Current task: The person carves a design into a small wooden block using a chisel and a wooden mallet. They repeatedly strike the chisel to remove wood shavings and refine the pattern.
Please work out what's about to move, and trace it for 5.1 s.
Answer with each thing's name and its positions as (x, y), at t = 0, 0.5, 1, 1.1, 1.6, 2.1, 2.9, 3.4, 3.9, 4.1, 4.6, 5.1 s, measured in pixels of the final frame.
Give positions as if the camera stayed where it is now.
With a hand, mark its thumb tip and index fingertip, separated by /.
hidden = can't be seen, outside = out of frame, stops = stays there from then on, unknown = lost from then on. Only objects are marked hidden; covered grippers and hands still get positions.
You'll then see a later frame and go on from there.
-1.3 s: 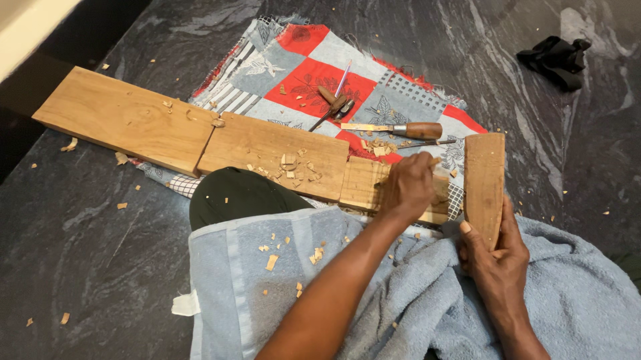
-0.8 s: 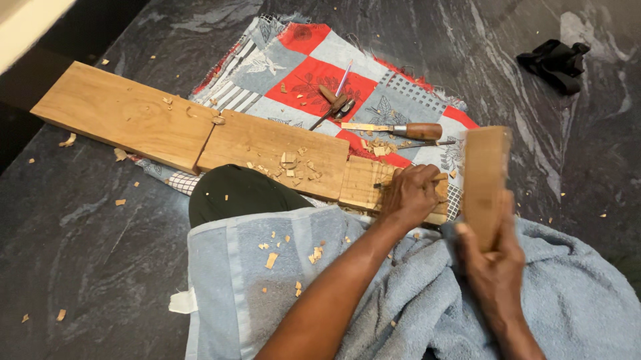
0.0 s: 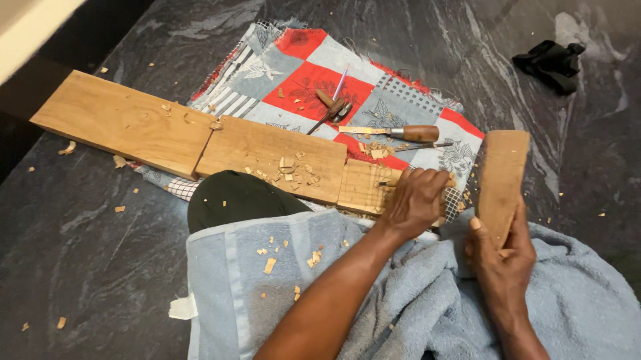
wooden block mallet: (502, 186) (487, 186) (501, 184) (482, 184) (480, 184) (494, 186) (482, 187) (482, 186) (482, 187) (483, 187) (463, 187) (461, 186)
left hand: (440, 191)/(446, 182) (429, 183)/(432, 182) (426, 183)/(432, 182) (425, 184)/(431, 183) (422, 182)/(427, 182) (437, 192)/(446, 188) (427, 183)/(431, 184) (425, 180)/(431, 182) (427, 188)/(434, 187) (427, 185)/(433, 184) (424, 182)/(431, 179) (424, 179)/(429, 179)
right hand: (475, 222)/(514, 191) (467, 225)/(505, 191) (471, 225)/(516, 194) (458, 228)/(504, 190) (454, 229)/(497, 193) (469, 222)/(509, 192) (463, 223)/(496, 190) (462, 223)/(499, 190) (461, 224)/(494, 189) (462, 226)/(496, 191) (458, 227)/(502, 191) (455, 224)/(500, 190)

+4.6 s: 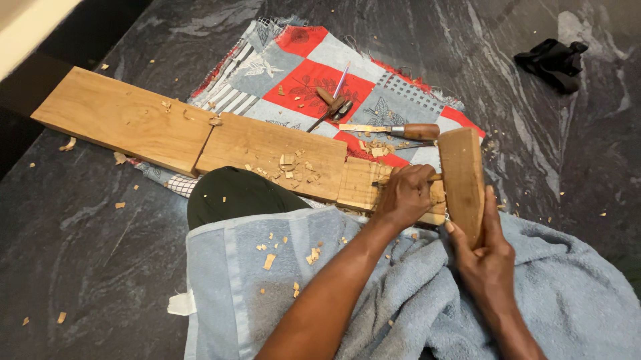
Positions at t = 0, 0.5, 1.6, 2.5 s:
wooden block mallet: (463, 185) (461, 184) (479, 184) (505, 178)
right hand: (457, 225)/(503, 189) (455, 222)/(500, 188) (462, 221)/(498, 188) (469, 219)/(521, 189)

